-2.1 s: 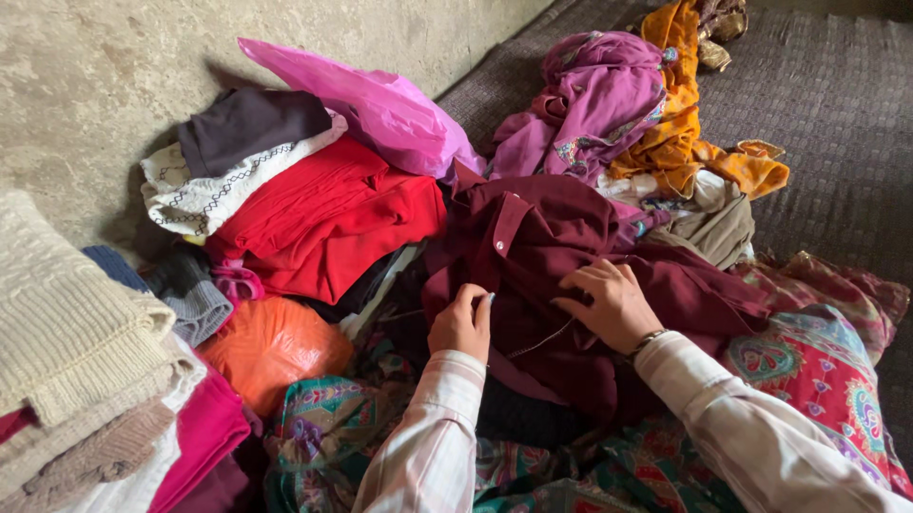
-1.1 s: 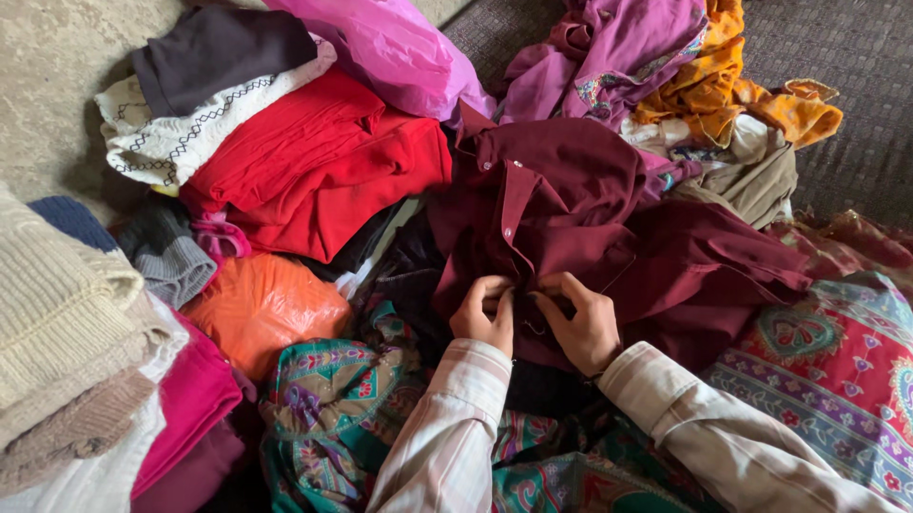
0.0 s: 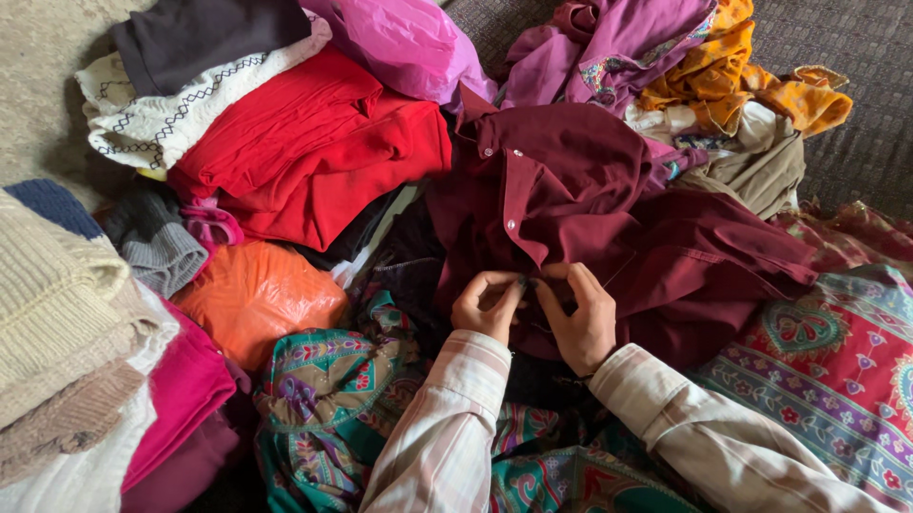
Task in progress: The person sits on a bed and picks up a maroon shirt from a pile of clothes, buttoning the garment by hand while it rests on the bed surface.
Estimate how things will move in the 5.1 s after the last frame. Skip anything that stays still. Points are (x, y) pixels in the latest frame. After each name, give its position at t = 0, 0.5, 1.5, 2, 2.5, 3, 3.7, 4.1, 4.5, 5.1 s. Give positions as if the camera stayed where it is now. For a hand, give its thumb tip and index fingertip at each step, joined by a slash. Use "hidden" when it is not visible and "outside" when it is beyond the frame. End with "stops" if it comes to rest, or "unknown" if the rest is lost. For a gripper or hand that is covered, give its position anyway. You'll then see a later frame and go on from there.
maroon button-up shirt: (596, 228) (595, 228) (597, 228) (599, 226) (599, 237) (595, 255) (608, 226) (594, 230) (595, 227) (594, 222)
left hand: (522, 281)/(520, 277) (519, 280)/(517, 277) (510, 278)/(508, 279) (523, 275)/(517, 277) (531, 300)/(501, 285) (482, 237)/(470, 234) (507, 278)/(491, 258) (515, 278)/(501, 259) (511, 280)/(503, 268) (512, 274)/(501, 269)
right hand: (539, 286)/(547, 273) (541, 288)/(540, 277) (530, 296)/(535, 278) (553, 272)/(552, 260) (551, 285)/(557, 269) (624, 208)/(626, 188) (590, 282)/(589, 257) (560, 274)/(576, 260) (533, 289)/(536, 271) (534, 276)/(535, 269)

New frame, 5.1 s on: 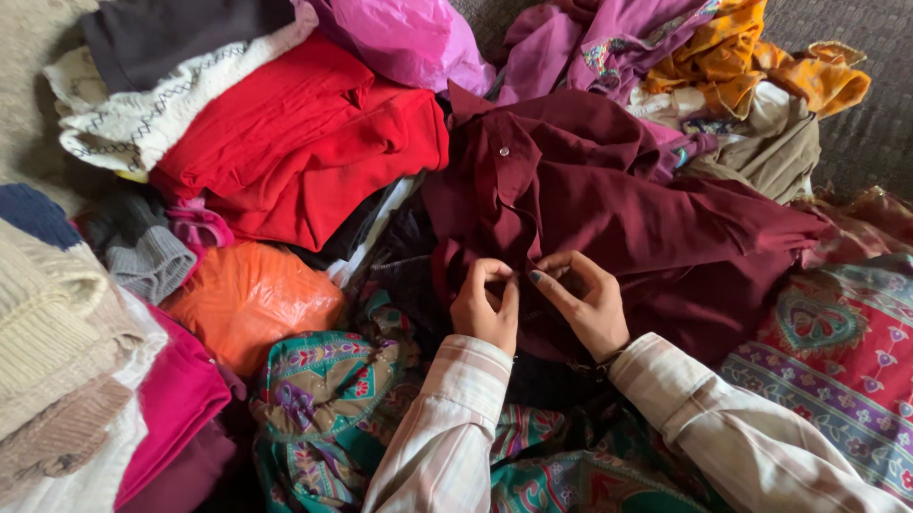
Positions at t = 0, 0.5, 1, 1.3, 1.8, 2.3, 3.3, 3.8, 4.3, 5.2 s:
maroon button-up shirt: (602, 219) (598, 216) (602, 222) (607, 222) (608, 220) (604, 222) (605, 222) (602, 220) (608, 234) (631, 261)
left hand: (515, 275)/(504, 270) (514, 276)/(508, 261) (521, 280)/(516, 269) (525, 280)/(518, 269) (522, 279)/(516, 269) (520, 283)/(521, 272) (517, 279)/(516, 280) (512, 272)/(507, 261) (535, 297)/(500, 250) (535, 238)/(500, 202)
right hand: (538, 277)/(540, 270) (534, 281)/(537, 261) (541, 278)/(547, 262) (544, 280)/(547, 265) (547, 278)/(542, 267) (540, 286)/(540, 271) (532, 296)/(530, 269) (542, 279)/(534, 259) (614, 236)/(602, 218) (572, 348)/(550, 345)

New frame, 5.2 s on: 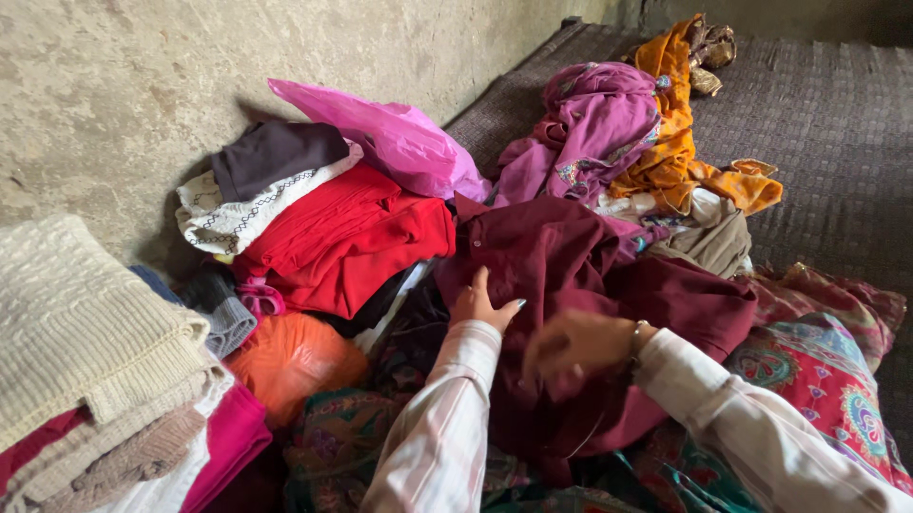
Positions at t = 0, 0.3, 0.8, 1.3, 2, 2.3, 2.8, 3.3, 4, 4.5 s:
maroon button-up shirt: (585, 306) (595, 331) (596, 339) (583, 327) (585, 320) (587, 329) (575, 336) (583, 336) (591, 347) (592, 349)
left hand: (515, 296)/(487, 270) (577, 383)/(578, 372) (502, 294)/(491, 293) (505, 318)/(486, 297) (506, 326)/(498, 308) (500, 325)/(512, 300) (465, 323)/(454, 285) (483, 311)/(468, 288) (535, 276)/(502, 257) (481, 259)/(471, 267)
right hand: (544, 369)/(528, 370) (535, 262)/(548, 224) (574, 298)/(568, 288) (534, 309)/(529, 278) (540, 328)/(532, 304) (529, 314)/(524, 281) (597, 263)/(596, 263) (579, 280)/(592, 231) (567, 211)/(562, 217) (567, 226)/(570, 229)

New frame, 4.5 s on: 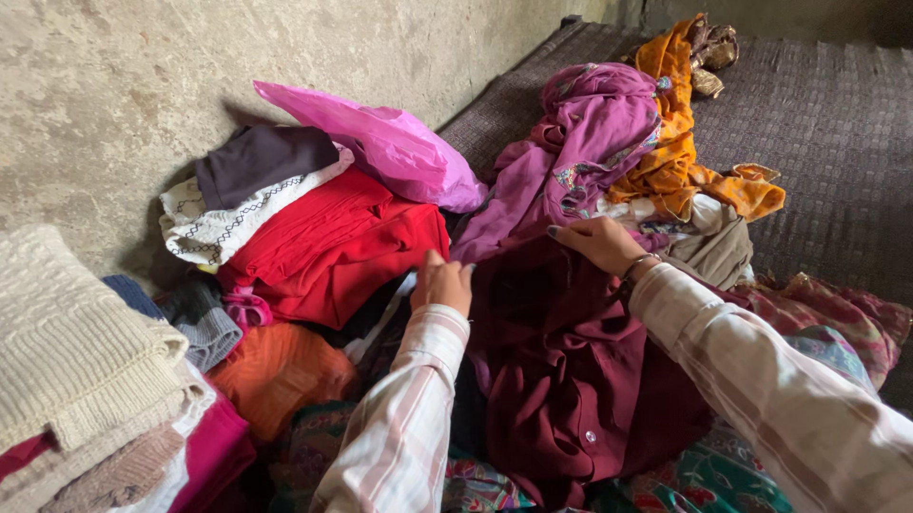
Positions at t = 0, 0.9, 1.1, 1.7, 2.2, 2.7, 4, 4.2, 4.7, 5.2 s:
maroon button-up shirt: (585, 363) (576, 363) (578, 357) (568, 348) (570, 338) (580, 325) stops
left hand: (470, 269)/(459, 277) (433, 322)/(428, 324) (437, 312)/(420, 286) (475, 327)/(466, 322) (495, 330)/(501, 314) (502, 325)/(484, 300) (498, 330)/(481, 324) (497, 334)/(475, 327) (501, 341)/(485, 332) (494, 333)/(486, 328)
right hand: (559, 235)/(562, 237) (557, 266)/(561, 257) (564, 246)/(572, 231) (536, 283)/(531, 263) (532, 324)/(536, 302) (532, 319)/(529, 310) (523, 333)/(527, 318) (522, 322)/(522, 323) (521, 334)/(518, 327) (525, 319)/(530, 312)

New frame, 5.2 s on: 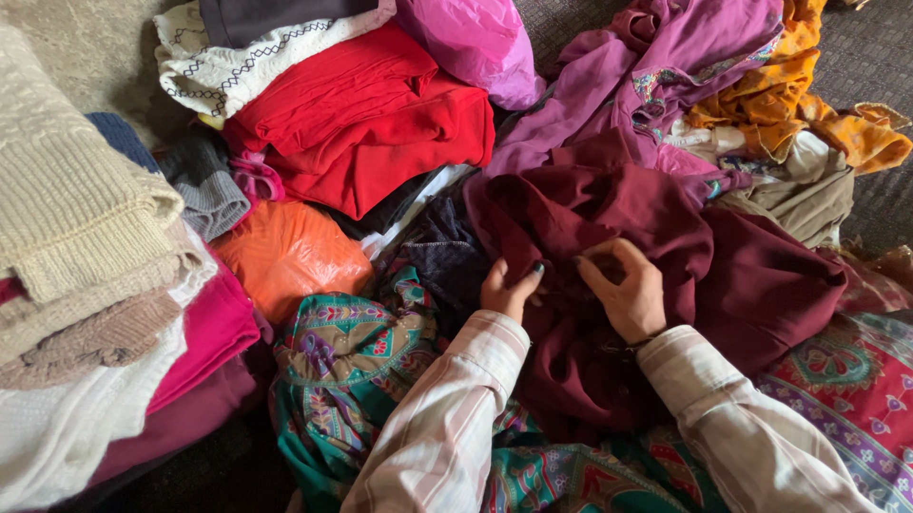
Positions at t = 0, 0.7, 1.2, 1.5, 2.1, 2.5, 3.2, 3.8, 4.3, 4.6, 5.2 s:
left hand: (540, 270)/(530, 263) (542, 273)/(538, 266) (545, 273)/(535, 271) (548, 274)/(535, 275) (545, 275)/(540, 271) (547, 274)/(538, 276) (541, 275)/(524, 282) (543, 277)/(528, 259) (548, 274)/(528, 267) stops
right hand: (582, 263)/(590, 256) (559, 276)/(567, 263) (561, 274)/(573, 268) (567, 278)/(571, 268) (561, 274)/(571, 269) (570, 272)/(566, 269) (571, 276)/(567, 270) (552, 276)/(574, 270) (567, 278)/(584, 273) (575, 267)/(587, 271) (571, 267)/(588, 263)

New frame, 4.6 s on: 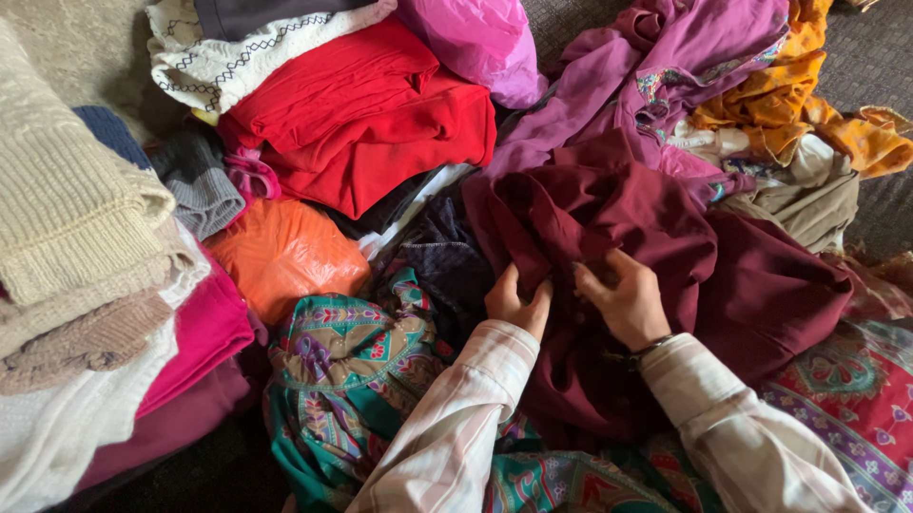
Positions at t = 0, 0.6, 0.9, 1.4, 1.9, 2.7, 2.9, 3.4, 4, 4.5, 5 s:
left hand: (549, 281)/(534, 263) (557, 278)/(535, 268) (547, 277)/(533, 274) (545, 278)/(539, 276) (541, 275)/(522, 271) (546, 277)/(532, 280) (547, 276)/(531, 282) (541, 273)/(520, 280) (546, 281)/(534, 287) (559, 272)/(537, 276) (550, 286)/(534, 266)
right hand: (578, 271)/(589, 275) (574, 271)/(591, 268) (565, 278)/(574, 263) (566, 275)/(575, 284) (574, 278)/(566, 274) (570, 275)/(567, 276) (571, 275)/(569, 275) (574, 285)/(565, 274) (568, 284)/(569, 273) (560, 285)/(567, 259) (568, 288)/(555, 264)

